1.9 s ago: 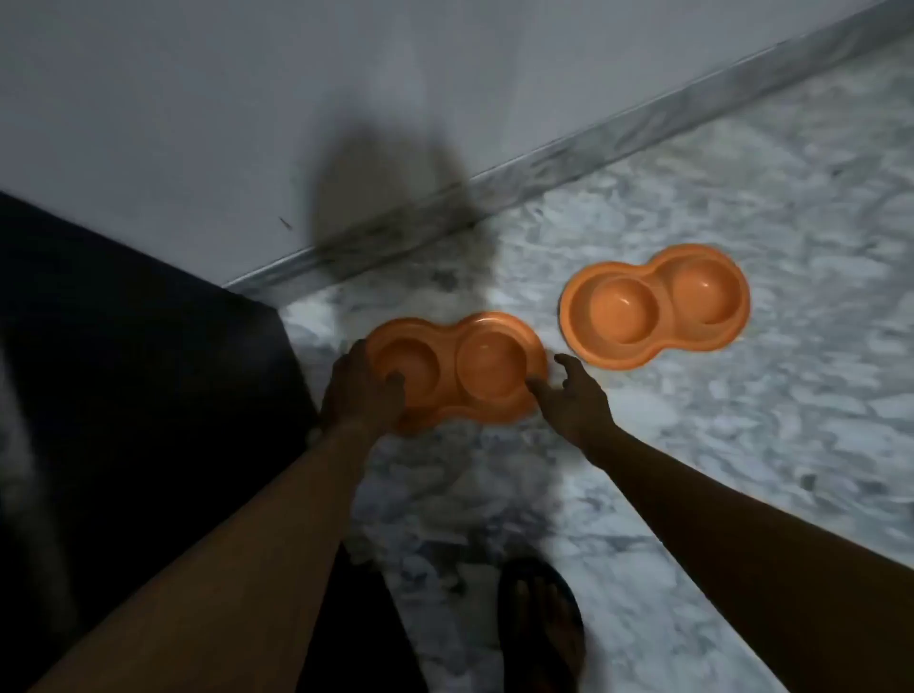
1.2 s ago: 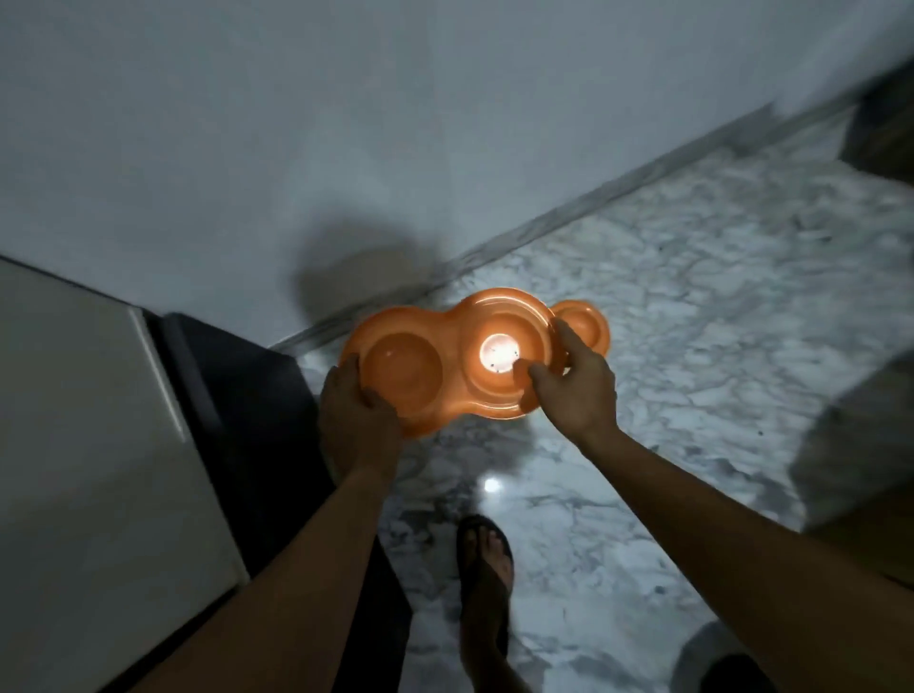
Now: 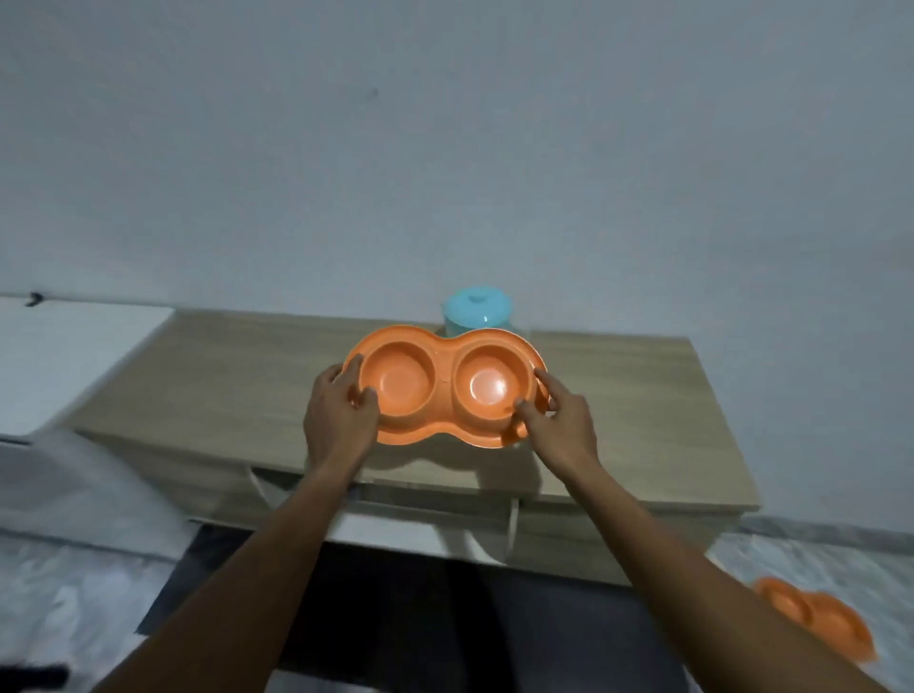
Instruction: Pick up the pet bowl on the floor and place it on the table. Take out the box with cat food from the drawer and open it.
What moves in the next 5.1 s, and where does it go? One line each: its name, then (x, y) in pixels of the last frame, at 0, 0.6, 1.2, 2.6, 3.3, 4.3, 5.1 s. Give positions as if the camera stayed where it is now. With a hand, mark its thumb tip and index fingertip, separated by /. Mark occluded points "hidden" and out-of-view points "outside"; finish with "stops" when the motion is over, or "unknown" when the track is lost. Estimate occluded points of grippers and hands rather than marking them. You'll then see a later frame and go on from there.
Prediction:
orange double pet bowl: (447, 384) (366, 390) (355, 395) stops
clear plastic cat food box: hidden hidden hidden (321, 497) (230, 475) (248, 359) (249, 351)
clear box lid with blue seal: hidden hidden hidden (327, 495) (245, 467) (261, 353) (261, 347)
left hand: (367, 389)/(357, 357) (300, 386)/(301, 365) (287, 387)/(289, 378) (288, 492)/(284, 500) (197, 460)/(188, 468) (227, 344)/(232, 343) (233, 334)/(229, 336)
right hand: (516, 397)/(536, 367) (408, 387)/(429, 376) (385, 402)/(412, 401) (357, 498)/(355, 495) (272, 481)/(264, 482) (282, 356)/(281, 360) (279, 349)/(281, 346)

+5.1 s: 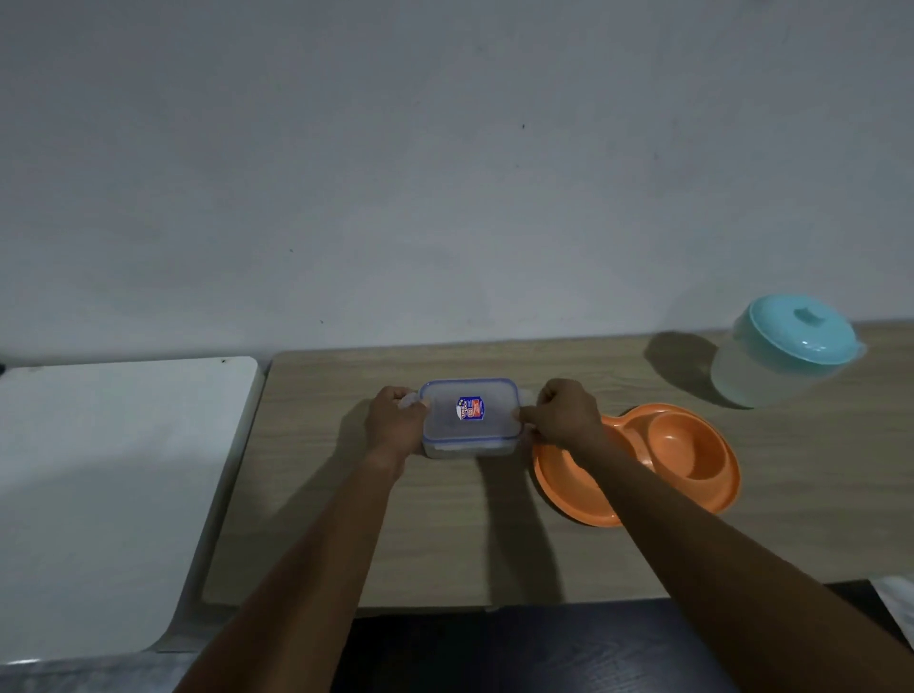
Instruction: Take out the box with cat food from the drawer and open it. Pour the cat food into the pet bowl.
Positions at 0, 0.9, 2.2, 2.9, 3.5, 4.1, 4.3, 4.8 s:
clear plastic cat food box: (471, 424) (473, 418) (469, 419) (656, 400) (722, 427) (690, 425) stops
clear box lid with blue seal: (470, 410) (474, 409) (475, 522) (456, 517) stops
left hand: (431, 400)/(418, 401) (479, 377)/(462, 388) (495, 559)/(480, 528) (577, 465)/(564, 449) stops
right hand: (516, 415)/(536, 414) (473, 436)/(470, 443) (505, 413)/(517, 414) (694, 412)/(702, 359) (734, 433)/(739, 369) (700, 436)/(706, 362) (697, 436)/(702, 362) (699, 429)/(707, 356)

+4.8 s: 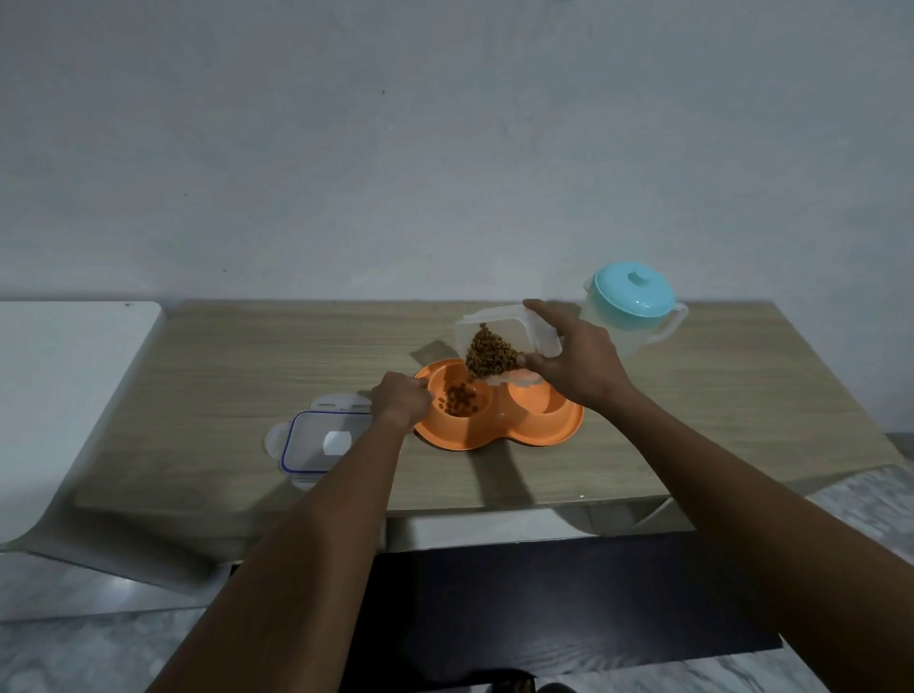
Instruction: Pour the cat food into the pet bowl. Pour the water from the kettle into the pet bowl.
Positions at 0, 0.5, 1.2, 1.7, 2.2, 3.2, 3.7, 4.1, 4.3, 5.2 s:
orange double pet bowl: (498, 407) (499, 408) (503, 406) (500, 407) (525, 416) (548, 420) (545, 418) stops
clear plastic cat food box: (506, 344) (505, 343) (502, 324) (466, 324) stops
plastic pitcher with blue lid: (627, 307) (627, 307) (627, 307) (627, 307) (627, 307) (631, 321) (675, 347) (695, 380) (694, 389) (700, 398)
left hand: (431, 393)/(432, 386) (430, 395)/(433, 386) (461, 398)/(445, 384) (473, 425)/(435, 364) (528, 434)/(477, 362) (551, 438)/(502, 370) (546, 437)/(498, 365) stops
right hand: (516, 355)/(530, 296) (516, 356)/(532, 298) (540, 335)/(534, 305) (499, 326)/(505, 320) (610, 296)/(609, 282) (669, 295)/(671, 311) (729, 311)/(715, 342) (736, 346)/(737, 376) (740, 352)/(734, 389) (722, 358)/(747, 399)

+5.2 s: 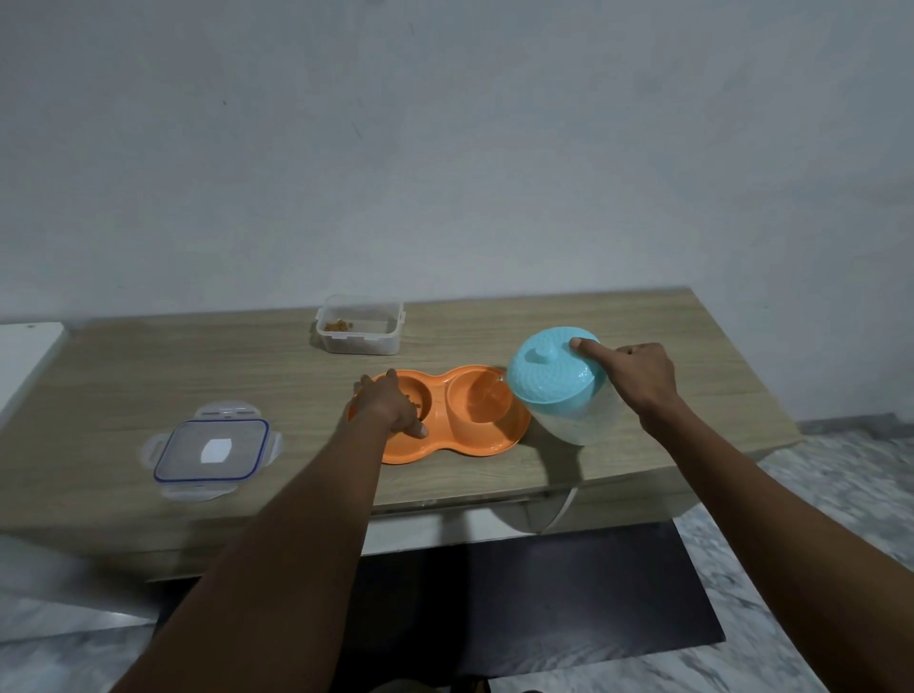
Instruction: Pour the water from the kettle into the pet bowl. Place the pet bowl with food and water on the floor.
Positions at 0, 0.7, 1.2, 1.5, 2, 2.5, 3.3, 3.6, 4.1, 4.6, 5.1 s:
orange double pet bowl: (441, 413) (442, 412) (442, 412) (441, 412) (442, 413) (443, 413) (443, 411) (443, 407) (438, 412) (560, 400) outside
plastic pitcher with blue lid: (561, 384) (564, 383) (564, 382) (564, 382) (566, 380) (559, 370) (492, 309) stops
left hand: (424, 433)/(383, 368) (423, 434)/(382, 369) (423, 435)/(384, 369) (423, 435)/(384, 369) (423, 435)/(383, 369) (426, 434)/(383, 368) (426, 436)/(384, 368) (432, 419)/(378, 364) (371, 408)/(362, 397) (488, 391)/(476, 378) (856, 397)/(802, 373)
right hand: (572, 342)/(603, 382) (575, 341)/(609, 377) (574, 340)/(617, 375) (574, 340)/(611, 375) (580, 337)/(614, 377) (578, 326)/(605, 367) (516, 273)/(518, 293) (533, 305)/(538, 324) (508, 404)/(520, 410) (639, 397)/(647, 396) outside

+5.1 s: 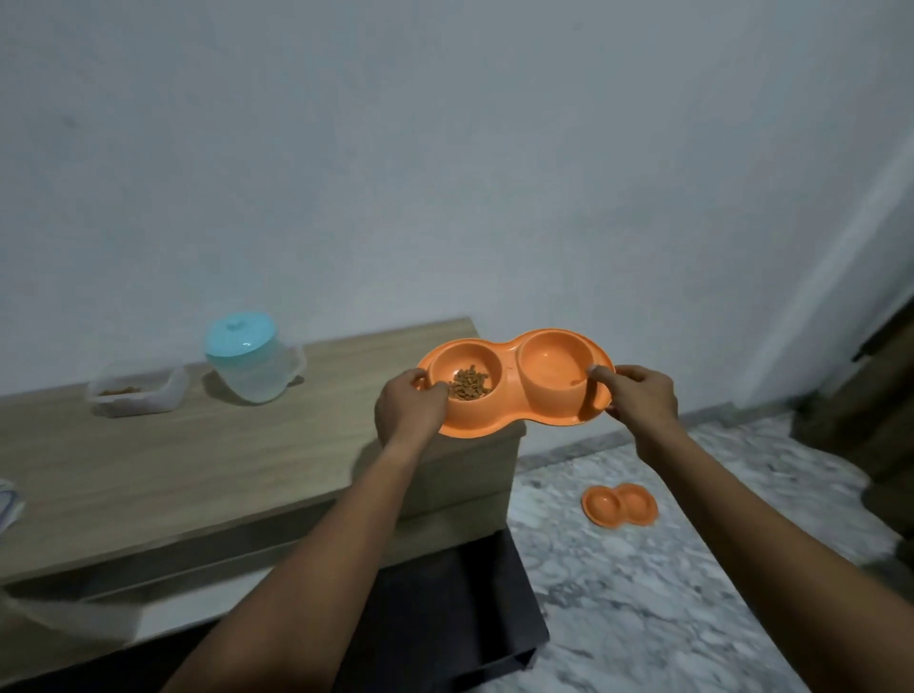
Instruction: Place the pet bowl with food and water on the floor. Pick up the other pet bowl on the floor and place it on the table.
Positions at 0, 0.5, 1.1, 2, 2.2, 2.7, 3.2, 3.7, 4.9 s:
orange double pet bowl: (514, 381) (665, 385) (584, 467) (558, 514) stops
orange double pet bowl: (620, 504) (620, 504) (620, 504) (620, 504) (620, 504) (626, 501) (668, 434) (679, 356) (182, 461)
left hand: (444, 377)/(427, 366) (611, 379)/(593, 371) (554, 478)/(547, 473) (553, 513)/(542, 507) (594, 503)/(580, 496) (603, 504)/(597, 502) (639, 433)/(628, 434) (646, 363)/(608, 341) (82, 497)/(74, 471)
right hand: (589, 364)/(601, 370) (733, 387)/(731, 389) (616, 465)/(619, 460) (586, 507)/(589, 503) (621, 498)/(627, 495) (656, 502)/(660, 504) (708, 438)/(713, 436) (743, 351)/(743, 350) (250, 440)/(278, 429)

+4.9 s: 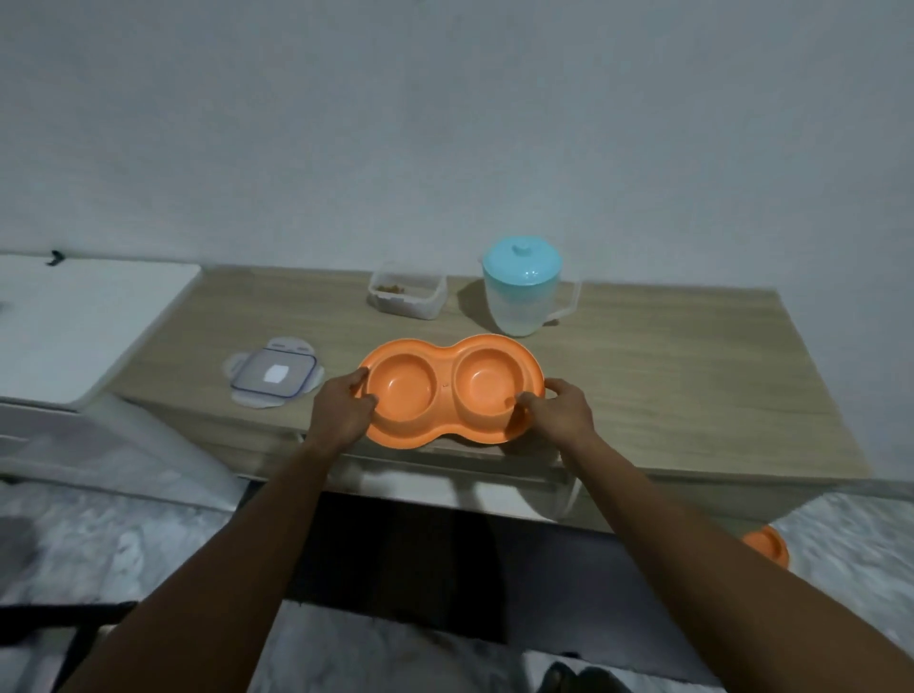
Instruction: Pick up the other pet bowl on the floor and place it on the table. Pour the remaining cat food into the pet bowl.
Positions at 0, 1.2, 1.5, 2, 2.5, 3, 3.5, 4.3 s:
orange double pet bowl: (448, 390) (373, 359) (367, 362) (371, 371) stops
clear plastic cat food box: (407, 291) (384, 286) (363, 283) (376, 304) (370, 309) (364, 314) (363, 310) (353, 308)
left hand: (372, 400)/(363, 371) (363, 375)/(358, 365) (362, 374)/(356, 369) stops
right hand: (517, 391)/(537, 383) (426, 305)/(435, 314) (418, 314)/(415, 295) (428, 319)/(446, 304) (425, 338)/(438, 307) (421, 341)/(434, 305) (419, 339)/(435, 302) (414, 337)/(426, 298)

